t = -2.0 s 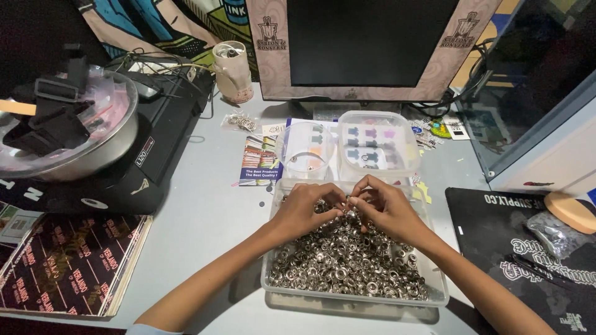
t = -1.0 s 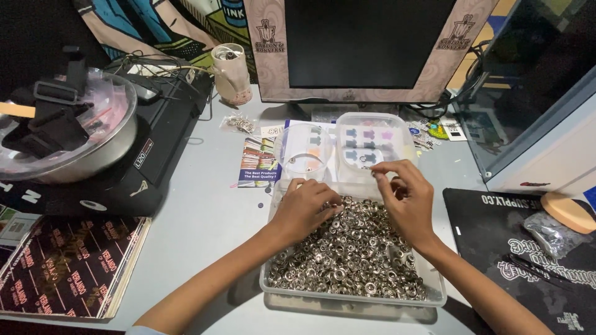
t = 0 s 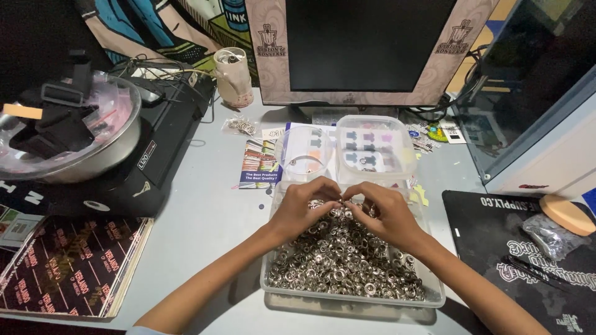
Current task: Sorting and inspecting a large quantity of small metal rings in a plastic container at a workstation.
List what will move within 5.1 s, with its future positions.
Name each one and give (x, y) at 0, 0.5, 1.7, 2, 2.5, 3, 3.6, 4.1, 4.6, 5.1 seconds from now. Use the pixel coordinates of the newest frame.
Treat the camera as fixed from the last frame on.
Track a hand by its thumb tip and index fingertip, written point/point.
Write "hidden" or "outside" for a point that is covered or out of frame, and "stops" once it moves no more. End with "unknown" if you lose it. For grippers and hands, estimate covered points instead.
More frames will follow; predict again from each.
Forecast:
left hand: (337, 207)/(341, 193) (338, 210)/(339, 205) (317, 212)/(324, 204) (328, 218)/(332, 215) (326, 213)/(328, 208) (328, 215)/(330, 211) (329, 222)/(330, 212) (325, 227)/(326, 217) (335, 224)/(335, 212) (342, 220)/(342, 205)
right hand: (350, 207)/(343, 199) (347, 212)/(341, 203) (331, 261)/(327, 246) (370, 239)/(362, 234) (342, 248)/(325, 245) (341, 228)/(336, 222) (347, 205)/(343, 201) (347, 223)/(349, 221) (346, 225)/(346, 219) (342, 218)/(341, 212)

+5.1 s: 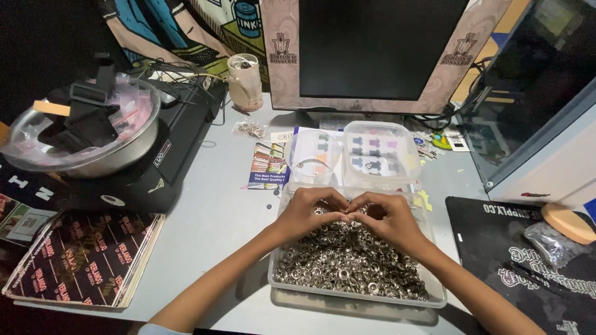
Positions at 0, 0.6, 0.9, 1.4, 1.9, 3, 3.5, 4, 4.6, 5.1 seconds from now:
small metal ring: (346, 213) (314, 171) hidden hidden hidden hidden hidden hidden hidden hidden
small metal ring: hidden hidden hidden (343, 214) (331, 192) hidden hidden hidden hidden hidden
left hand: (349, 220)/(350, 206) (310, 177)/(317, 171) (311, 178)/(323, 172) (343, 218)/(345, 207) (328, 196)/(331, 191) (318, 182)/(319, 170) (336, 233)/(342, 219) (334, 253)/(323, 241) (338, 227)/(341, 216) (337, 227)/(338, 219)
right hand: (349, 218)/(348, 213) (357, 227)/(346, 221) (355, 234)/(355, 230) (350, 220)/(347, 215) (351, 222)/(343, 217) (332, 289)/(313, 276) (387, 233)/(379, 233) (365, 253)/(353, 244) (349, 227)/(348, 223) (349, 222)/(343, 221)

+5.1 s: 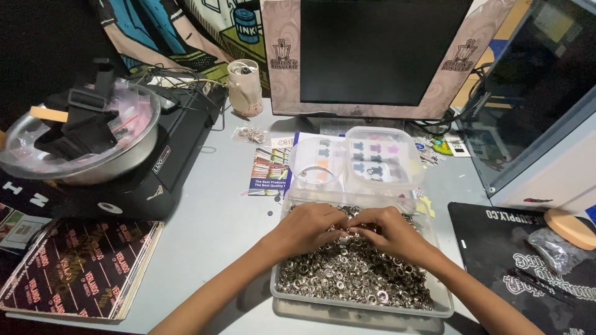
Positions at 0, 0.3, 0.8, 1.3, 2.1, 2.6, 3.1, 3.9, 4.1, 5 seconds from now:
small metal ring: (346, 229) (349, 221) (347, 222) (306, 174) hidden hidden hidden hidden hidden hidden
left hand: (340, 235)/(341, 226) (337, 231)/(338, 223) (342, 225)/(343, 222) (302, 172)/(307, 173) (311, 183)/(326, 177) (321, 185)/(322, 173) (313, 207)/(315, 190) (320, 190)/(326, 178) (319, 186)/(327, 175) (376, 169)/(384, 157)
right hand: (352, 229)/(345, 229) (357, 222)/(352, 218) (353, 225)/(349, 220) (359, 235)/(347, 227) (353, 251)/(340, 248) (355, 240)/(348, 237) (353, 243)/(347, 243) (355, 247)/(349, 247) (355, 246)/(347, 246) (354, 244)/(344, 241)

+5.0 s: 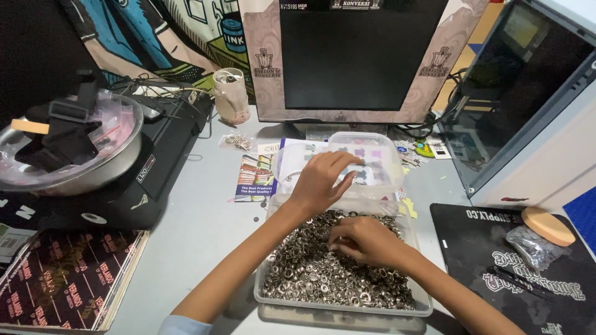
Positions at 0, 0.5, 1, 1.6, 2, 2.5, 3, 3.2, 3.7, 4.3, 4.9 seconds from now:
small metal ring: hidden (343, 207) (341, 208) (339, 213) (340, 214) (360, 186) hidden hidden hidden hidden hidden
left hand: (355, 173)/(362, 161) (341, 211)/(341, 197) (337, 216)/(336, 209) (335, 220)/(336, 215) (337, 221)/(333, 209) (327, 245)/(329, 229) (320, 241)/(324, 233) (318, 237)/(323, 228) (320, 239)/(326, 231) (324, 233)/(329, 229) (318, 212)/(333, 208)
right hand: (336, 247)/(327, 244) (346, 211)/(343, 208) (344, 210)/(341, 205) (339, 215)/(338, 208) (340, 217)/(338, 210) (368, 193)/(359, 188) (347, 216)/(340, 207) (342, 243)/(333, 240) (359, 239)/(356, 225) (333, 253)/(335, 254) (337, 223)/(333, 220)

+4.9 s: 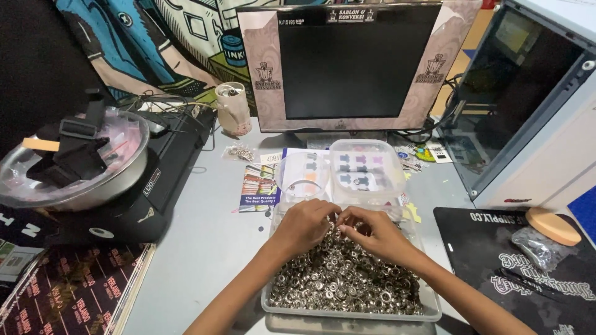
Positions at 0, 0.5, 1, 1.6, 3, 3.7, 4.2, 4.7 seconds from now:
small metal ring: (337, 223) (343, 216) (343, 217) (349, 206) hidden hidden hidden hidden
small metal ring: hidden hidden hidden hidden hidden (339, 238) (342, 223) (344, 221)
left hand: (322, 219)/(336, 214) (340, 223)/(343, 217) (340, 220)/(340, 215) (328, 247)/(337, 231) (328, 247)/(334, 239) (329, 243)/(334, 231) (337, 222)/(339, 217) (339, 227)/(341, 219)
right hand: (341, 229)/(337, 226) (347, 220)/(345, 218) (347, 220)/(345, 218) (351, 209)/(349, 204) (352, 273)/(347, 267) (344, 243)/(340, 237) (345, 231)/(342, 228) (349, 231)/(345, 219)

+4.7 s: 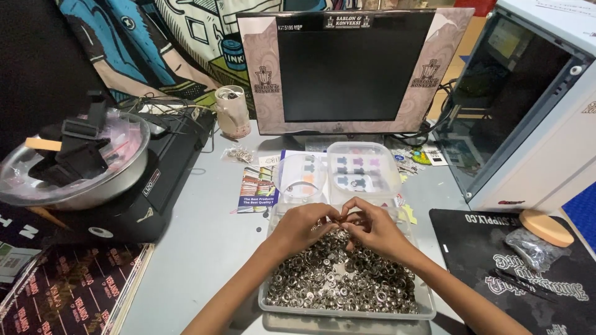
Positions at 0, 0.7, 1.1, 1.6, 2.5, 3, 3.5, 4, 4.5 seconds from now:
small metal ring: (340, 221) (320, 196) hidden hidden hidden hidden hidden hidden hidden
small metal ring: hidden hidden hidden hidden (338, 218) (337, 218) (306, 186) hidden hidden
left hand: (335, 227)/(338, 220) (319, 199)/(325, 195) (304, 191)/(305, 171) (320, 205)/(328, 205) (338, 223)/(338, 216) (335, 219)/(332, 215) (302, 187)/(302, 186) (304, 192)/(306, 186) (311, 196)/(314, 191)
right hand: (345, 231)/(341, 219) (341, 234)/(336, 229) (326, 274)/(310, 256) (346, 236)/(339, 232) (343, 223)/(341, 212) (342, 226)/(338, 213) (346, 238)/(338, 233) (357, 239)/(350, 223) (360, 260)/(367, 254)

